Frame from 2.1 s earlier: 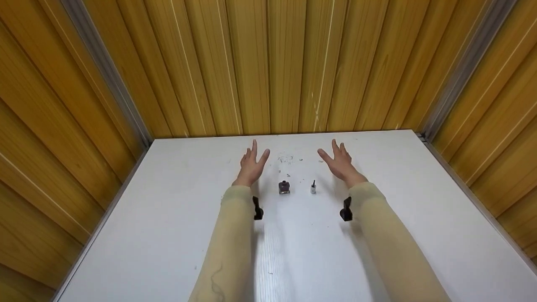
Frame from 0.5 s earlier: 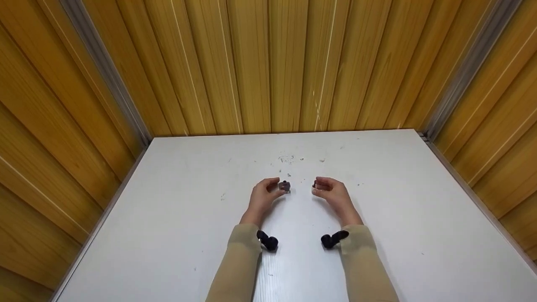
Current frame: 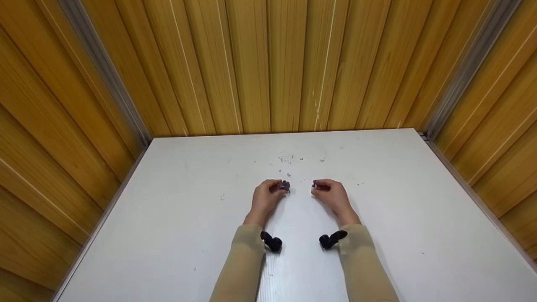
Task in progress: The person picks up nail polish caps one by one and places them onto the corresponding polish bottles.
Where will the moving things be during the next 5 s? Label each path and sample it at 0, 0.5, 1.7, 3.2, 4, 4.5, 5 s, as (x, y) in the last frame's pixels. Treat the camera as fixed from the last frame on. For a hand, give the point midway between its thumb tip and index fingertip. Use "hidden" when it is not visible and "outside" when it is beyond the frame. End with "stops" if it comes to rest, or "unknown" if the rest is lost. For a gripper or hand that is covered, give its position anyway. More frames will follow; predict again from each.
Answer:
dark purple nail polish bottle: (285, 186) (285, 187) (286, 188) (289, 192) (291, 194) stops
white nail polish brush cap: (315, 187) (315, 188) (311, 187) (307, 187) (301, 190) (298, 192) (296, 186)
left hand: (288, 189) (287, 190) (289, 192) (294, 195) stops
right hand: (319, 189) (319, 190) (314, 191) (308, 190) (302, 193) (300, 195) (302, 186)

